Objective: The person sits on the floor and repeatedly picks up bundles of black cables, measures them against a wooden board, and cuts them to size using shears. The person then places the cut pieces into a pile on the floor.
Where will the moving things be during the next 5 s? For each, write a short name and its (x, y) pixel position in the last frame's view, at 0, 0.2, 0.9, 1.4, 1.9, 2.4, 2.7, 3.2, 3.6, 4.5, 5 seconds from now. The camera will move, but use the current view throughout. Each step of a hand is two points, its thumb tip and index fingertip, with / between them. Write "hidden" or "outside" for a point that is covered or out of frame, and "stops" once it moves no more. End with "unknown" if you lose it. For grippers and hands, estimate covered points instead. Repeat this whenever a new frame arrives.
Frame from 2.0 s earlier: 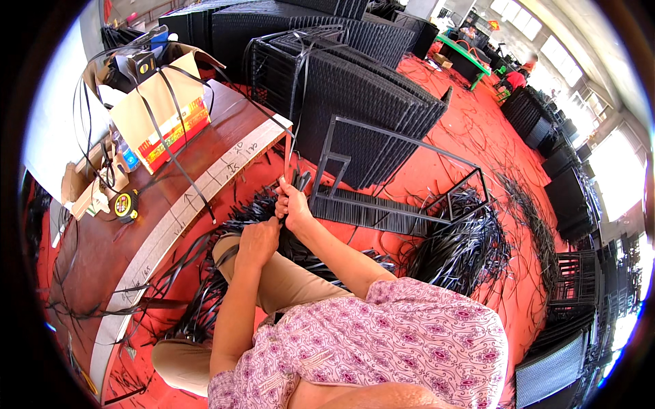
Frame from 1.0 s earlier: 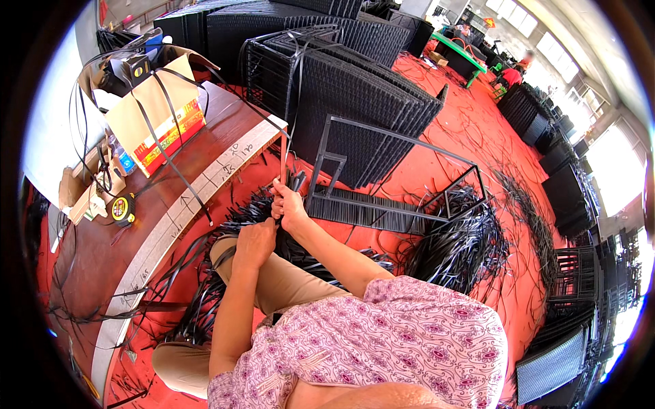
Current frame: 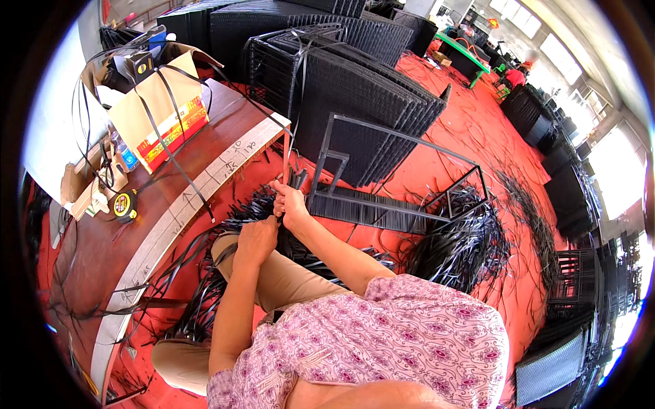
bundle of long black plastic strips: (280, 220) (280, 218) (281, 221) (282, 220) (282, 220) (245, 241) (235, 222) (257, 219) (247, 222) (266, 207) (269, 211)
left hand: (276, 225)/(270, 227) (277, 224)/(272, 227) (278, 224)/(272, 227) (278, 226)/(272, 228) (278, 225)/(272, 226) (277, 226)/(276, 229) (269, 209)/(269, 208) (242, 199)/(242, 201) (234, 198)/(232, 201) (253, 186)/(249, 187) (250, 188)/(250, 188)
right hand: (278, 182)/(272, 186) (281, 181)/(275, 186) (280, 183)/(275, 188) (278, 189)/(274, 185) (280, 186)/(277, 185) (278, 178)/(276, 186) (272, 162)/(272, 171) (253, 159)/(254, 167) (249, 159)/(245, 170) (259, 144)/(267, 154) (260, 144)/(268, 152)

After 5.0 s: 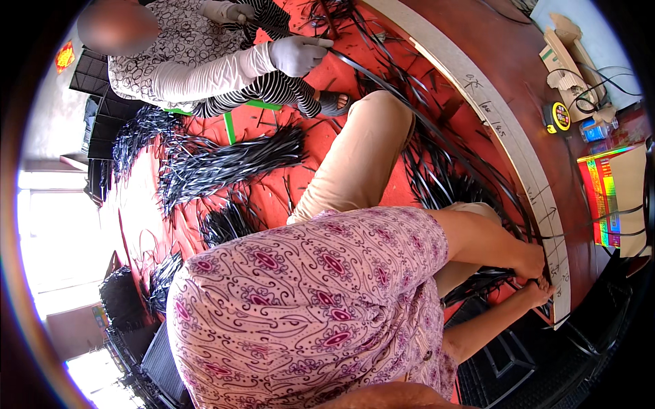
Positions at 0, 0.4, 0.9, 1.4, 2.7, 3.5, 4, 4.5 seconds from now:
bundle of long black plastic strips: (498, 276) (498, 274) (490, 267) (466, 267) (493, 266) (493, 263) (489, 258) (494, 257)
left hand: (528, 275)/(527, 272) (527, 279)/(527, 271) (520, 274)/(521, 267) (524, 263)/(522, 256) (522, 269)/(520, 259) outside outside unknown
right hand: (555, 284)/(545, 292) (557, 284)/(548, 289) (559, 280)/(547, 286) (581, 269)/(561, 281) (550, 288)/(545, 283) (555, 281)/(547, 281) (554, 276)/(546, 283) (553, 276)/(547, 277)

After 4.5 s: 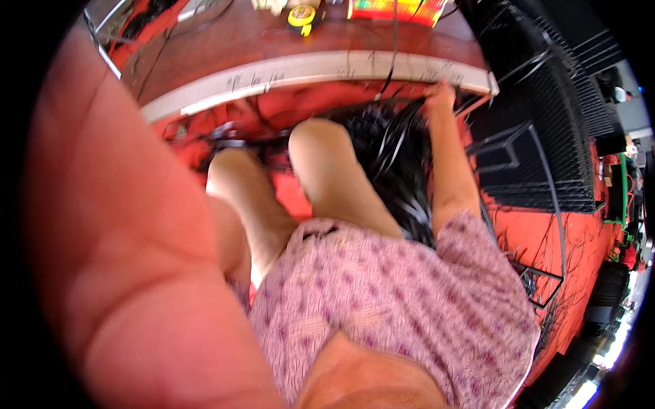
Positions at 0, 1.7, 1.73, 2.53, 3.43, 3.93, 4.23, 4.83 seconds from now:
bundle of long black plastic strips: (399, 133) (406, 140) (405, 139) (399, 155) (429, 125) (422, 118) (402, 117) (403, 111)
right hand: (444, 82)/(441, 89) (448, 82)/(446, 92) (447, 82)/(444, 93) (452, 122)/(441, 112) (492, 118)/(483, 112) (476, 100)/(461, 106) (469, 96)/(458, 104) (448, 85)/(438, 91)

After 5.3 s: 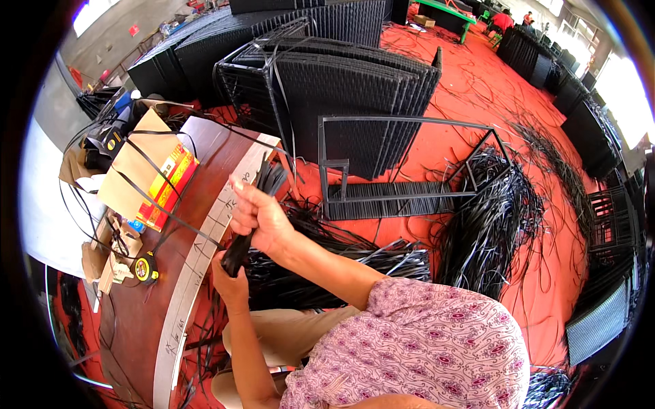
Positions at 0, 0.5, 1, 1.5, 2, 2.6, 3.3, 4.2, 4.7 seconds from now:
bundle of long black plastic strips: (235, 256) (221, 276) (206, 299) (245, 284) (226, 295) (211, 317) (208, 316) stops
left hand: (238, 266)/(225, 255) (177, 359)/(171, 353) (174, 379)/(166, 376) (183, 342)/(181, 338) (184, 372)/(178, 366) (190, 396)/(187, 397) (187, 393)/(177, 389) (185, 386)/(181, 385) (184, 387)/(180, 387)
right hand: (241, 183)/(240, 187) (291, 146)/(293, 152) (252, 192)/(250, 204) (496, 160)/(461, 183) (306, 159)/(300, 173) (259, 186)/(255, 200) (261, 168)/(269, 178) (272, 163)/(275, 175) (265, 164)/(268, 177)

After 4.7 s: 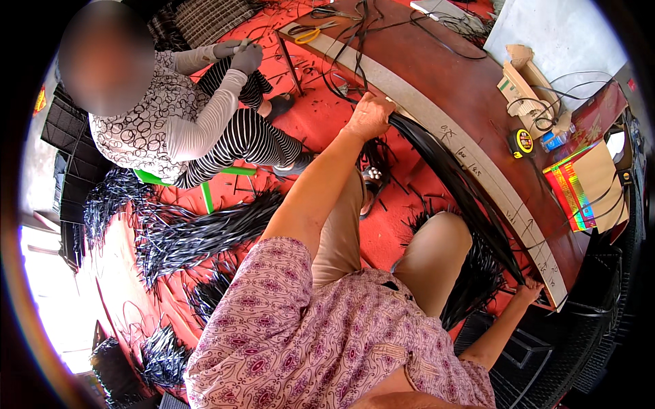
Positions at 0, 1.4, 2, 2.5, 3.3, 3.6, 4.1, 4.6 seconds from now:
bundle of long black plastic strips: (461, 184) (503, 275) (515, 304) (511, 308) (486, 296) (499, 307) (489, 294) (484, 267)
left hand: (388, 119)/(390, 113) (302, 84)/(305, 78) (321, 108)/(320, 112) (304, 73)/(302, 81) (541, 286)/(550, 278) (551, 311)/(559, 286) (510, 290)/(508, 282) (481, 218)/(470, 207)
right hand: (546, 284)/(538, 286) (570, 313)/(559, 314) (575, 304)/(559, 305) (568, 300)/(553, 303) (549, 282)/(536, 279) (551, 312)/(547, 291) (540, 307)/(534, 303) (543, 277)/(539, 274)

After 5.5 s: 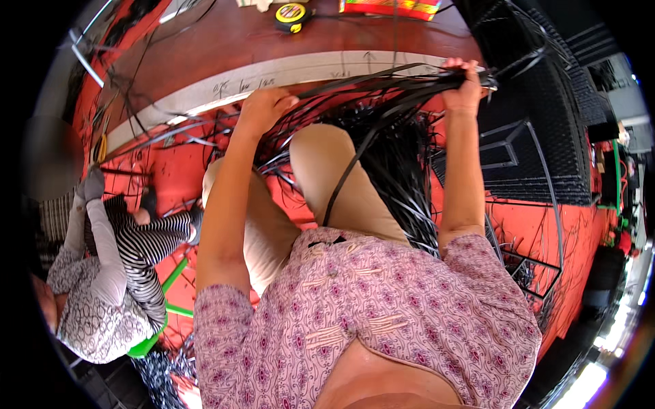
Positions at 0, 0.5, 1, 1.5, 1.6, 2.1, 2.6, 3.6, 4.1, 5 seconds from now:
bundle of long black plastic strips: (358, 102) (395, 89) (444, 74) (348, 71) (316, 83) (308, 107) (273, 106) (328, 106) (317, 105) (313, 115)
left hand: (295, 99)/(288, 98) (380, 104)/(361, 11) (331, 78)/(331, 42) (127, 152)/(116, 155) (123, 157)/(119, 142) (169, 140)/(168, 132) (162, 142)/(162, 134) (271, 160)/(274, 150) (274, 180)/(276, 173) (276, 181)/(277, 181)
right hand: (477, 61)/(465, 68) (501, 29)/(483, 43) (620, 113)/(607, 110) (541, 82)/(530, 87) (495, 86)/(489, 95) (467, 98)/(459, 101) (460, 83)/(455, 89) (462, 90)/(452, 93) (450, 92)/(440, 95) (443, 100)/(434, 103)

